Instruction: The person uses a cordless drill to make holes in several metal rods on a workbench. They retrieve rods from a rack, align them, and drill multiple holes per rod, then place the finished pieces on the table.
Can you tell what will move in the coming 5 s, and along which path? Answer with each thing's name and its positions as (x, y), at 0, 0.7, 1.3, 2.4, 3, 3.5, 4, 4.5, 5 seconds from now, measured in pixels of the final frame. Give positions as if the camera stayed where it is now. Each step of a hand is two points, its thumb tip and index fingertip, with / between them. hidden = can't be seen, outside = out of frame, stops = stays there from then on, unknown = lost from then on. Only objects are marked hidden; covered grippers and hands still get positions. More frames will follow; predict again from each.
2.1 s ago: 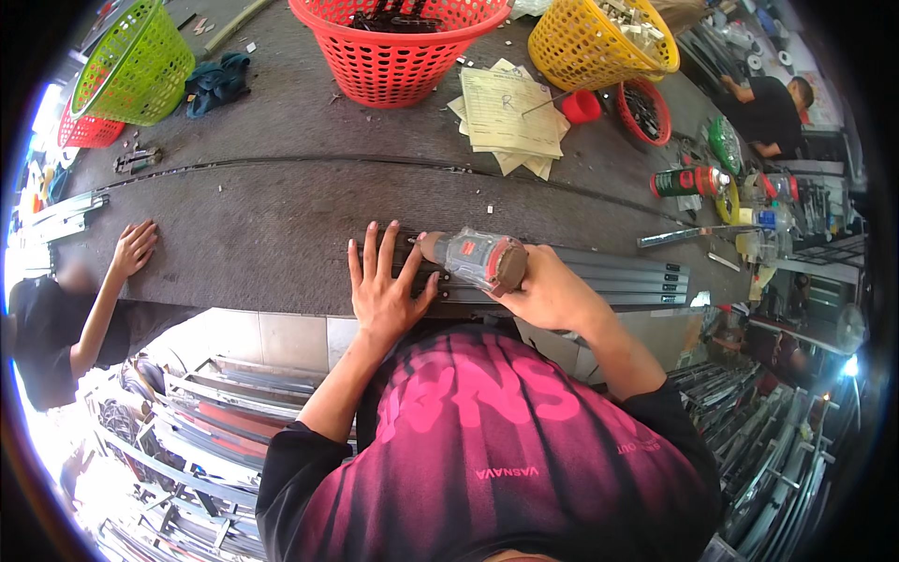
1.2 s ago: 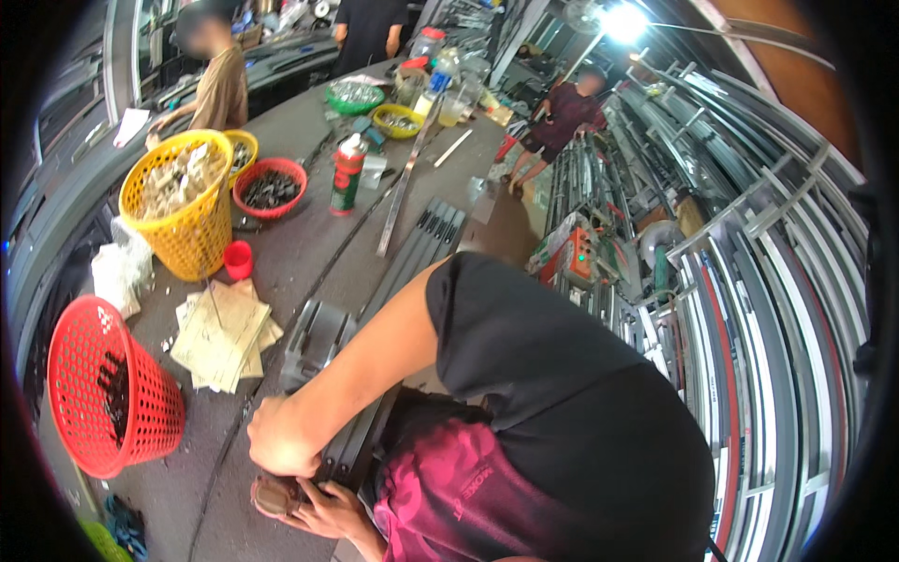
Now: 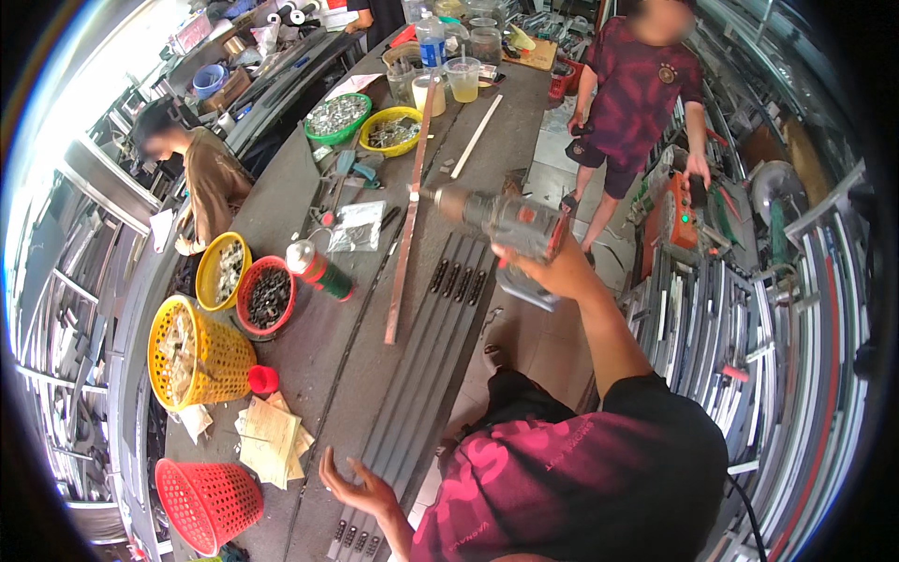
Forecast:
gray and red cordless drill: (513, 225) (494, 159) (474, 179) (495, 162) (509, 144) stops
handful of small screws: hidden hidden hidden hidden (410, 222) (413, 212) (472, 177) (480, 172) hidden
left hand: (348, 460)/(328, 451) (394, 156)/(391, 147) (387, 165)/(382, 165) (354, 143)/(363, 155) (387, 215)/(400, 207) (394, 203)/(408, 191) (434, 169)/(465, 153) (446, 168)/(472, 145) (459, 178)/(463, 194)
right hand: (494, 256)/(504, 230) (480, 173)/(482, 166) (468, 206)/(477, 187) (484, 179)/(490, 166) (492, 160)/(496, 162) (489, 164)/(491, 159) (483, 173)/(485, 161) stops

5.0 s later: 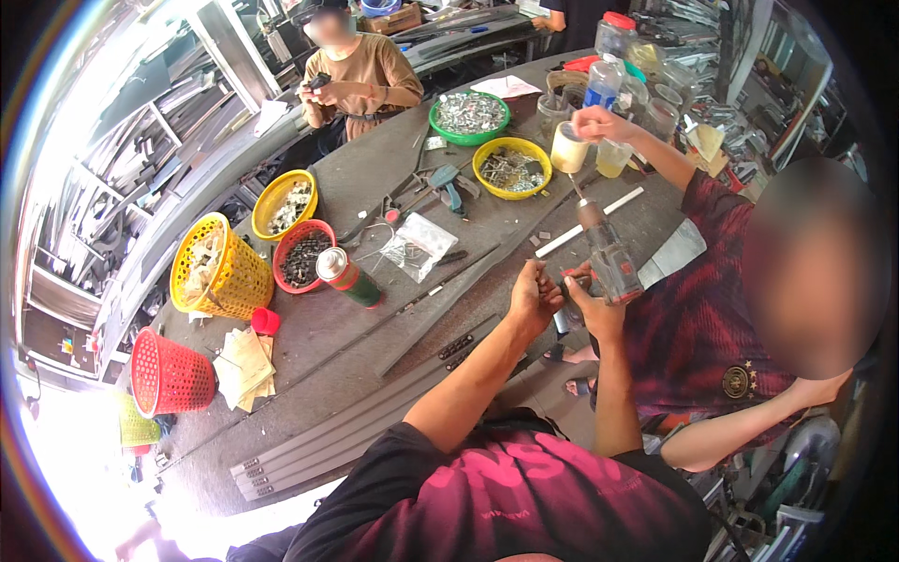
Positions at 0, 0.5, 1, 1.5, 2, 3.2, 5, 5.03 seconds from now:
gray and red cordless drill: (608, 259) (601, 256) (595, 257) (612, 258) (631, 280) (408, 413) (295, 474) (291, 474)
handful of small screws: hidden hidden hidden hidden hidden (315, 407) (266, 431) (266, 431)
left hand: (542, 261)/(535, 280) (551, 267)/(548, 289) (474, 212)/(474, 227) (342, 351)/(344, 371) (326, 369)/(324, 382) (311, 385)/(312, 383) (286, 491)/(268, 481) (285, 492)/(265, 481)
right hand: (566, 282)/(579, 268) (563, 282)/(571, 273) (568, 274)/(574, 273) (583, 270)/(585, 276) (604, 293)/(615, 293) (403, 449)/(413, 422) (304, 500)/(301, 486) (301, 499)/(297, 486)

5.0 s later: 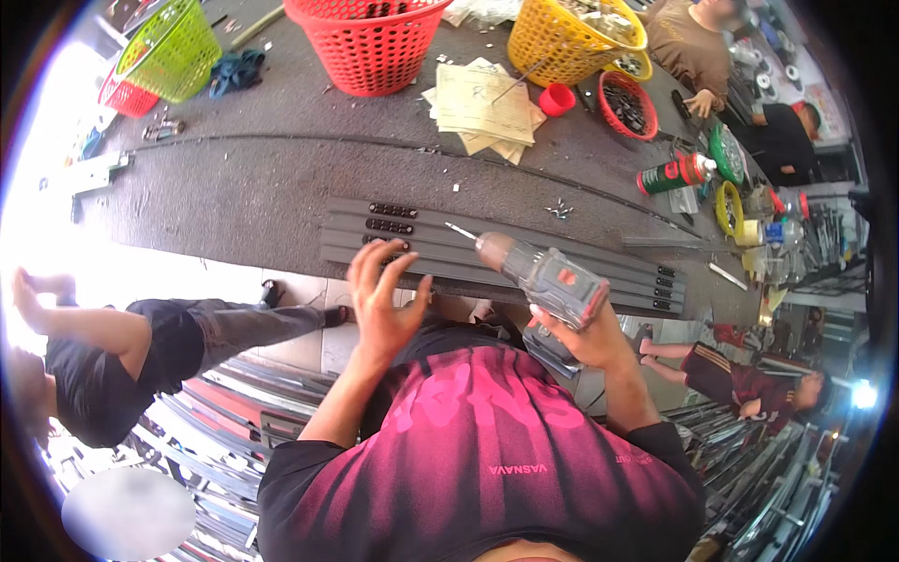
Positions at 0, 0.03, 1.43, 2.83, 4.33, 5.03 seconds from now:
gray and red cordless drill: (551, 281) (545, 278) (391, 193) (361, 204) (614, 328) (578, 322)
small silver screw: hidden hidden hidden hidden (543, 239) (488, 277)
left hand: (422, 279)/(411, 252) (415, 279)/(403, 250) (404, 255)/(382, 221) (402, 255)/(381, 224) (537, 241)/(537, 231) (482, 281)/(487, 273)
right hand: (532, 319)/(535, 298) (528, 315)/(530, 295) (419, 227)/(426, 205) (421, 215)/(421, 203) (592, 351)/(616, 329) (563, 352)/(582, 316)

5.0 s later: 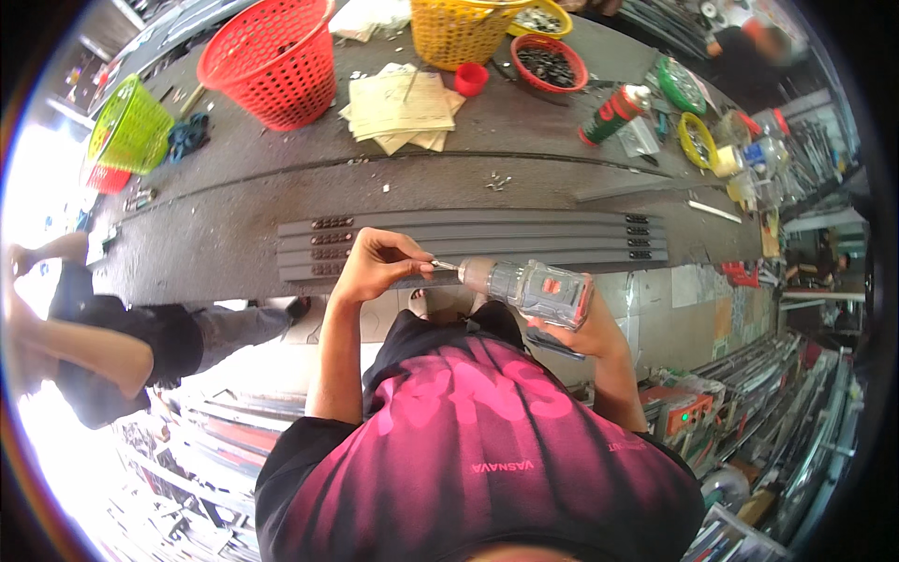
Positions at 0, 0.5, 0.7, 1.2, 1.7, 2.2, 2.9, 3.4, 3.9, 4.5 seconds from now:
gray and red cordless drill: (537, 289) (413, 222) (358, 214) (344, 221) (309, 228) (301, 230) (595, 256) (582, 319) (555, 298) (537, 288)
small silver screw: hidden hidden hidden hidden hidden hidden hidden hidden (477, 221) (433, 257)
left hand: (423, 267)/(426, 259) (349, 265)/(329, 241) (354, 262)/(333, 243) (356, 261)/(337, 247) (357, 263)/(338, 248) (359, 265)/(341, 251) (367, 249)/(358, 226) (476, 189)/(476, 182) (471, 220)/(475, 214) (423, 260)/(424, 256)
right hand: (528, 324)/(540, 282) (417, 268)/(418, 239) (368, 251)/(365, 227) (359, 252)/(361, 233) (342, 241)/(351, 220) (340, 240)/(347, 222) (562, 289)/(583, 262) (561, 336)/(582, 314) (531, 320)/(543, 298) (515, 325)/(520, 307)

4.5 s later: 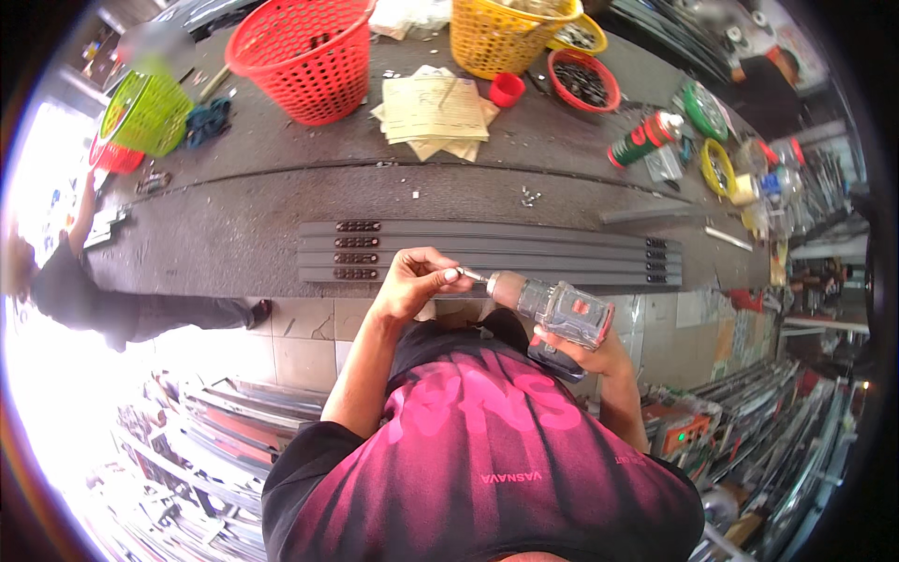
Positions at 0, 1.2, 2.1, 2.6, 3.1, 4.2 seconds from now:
gray and red cordless drill: (562, 309) (396, 260) (362, 266) (342, 252) (345, 237) (632, 143)
set of four gray metal rods with black fittings: (499, 253) (499, 253) (499, 253) (499, 253) (499, 253) (475, 259)
small silver screw: (461, 270) (336, 273) hidden hidden hidden hidden
left hand: (450, 273)/(452, 268) (327, 280)/(363, 246) (367, 273)/(382, 280) (372, 274)/(387, 278) (363, 263)/(379, 280) (404, 289)/(426, 235)
right hand: (538, 344)/(543, 326) (404, 293)/(405, 273) (389, 272)/(392, 255) (376, 254)/(382, 242) (379, 251)/(372, 229) (604, 143)/(611, 143)

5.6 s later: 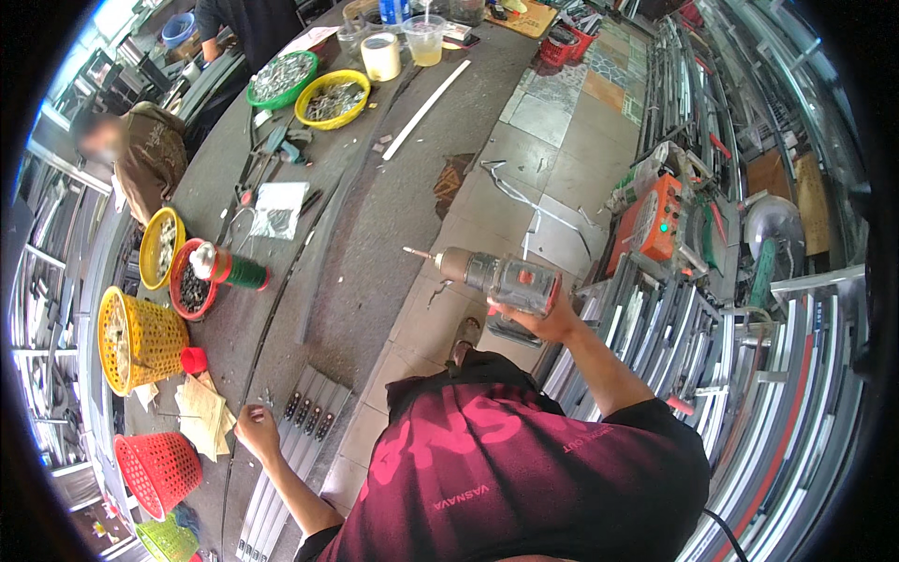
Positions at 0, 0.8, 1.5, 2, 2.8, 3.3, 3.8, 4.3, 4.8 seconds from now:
gray and red cordless drill: (506, 280) (383, 47) (390, 89) (376, 80) hidden hidden hidden hidden hidden
left hand: (263, 408)/(261, 408) (444, 226)/(444, 224) (393, 160)/(390, 161) (399, 162)/(393, 158) (510, 119)/(509, 120) (544, 104)/(542, 107) (583, 45)/(582, 45) (602, 58)/(602, 60) (640, 49)/(639, 50)
right hand: (492, 311)/(496, 293) (380, 69)/(380, 60) (412, 94)/(390, 84) (400, 91)/(386, 80) (598, 101)/(596, 105) (639, 71)/(637, 76) (728, 40)/(728, 42) (772, 71)/(777, 75) (776, 85)/(781, 90)

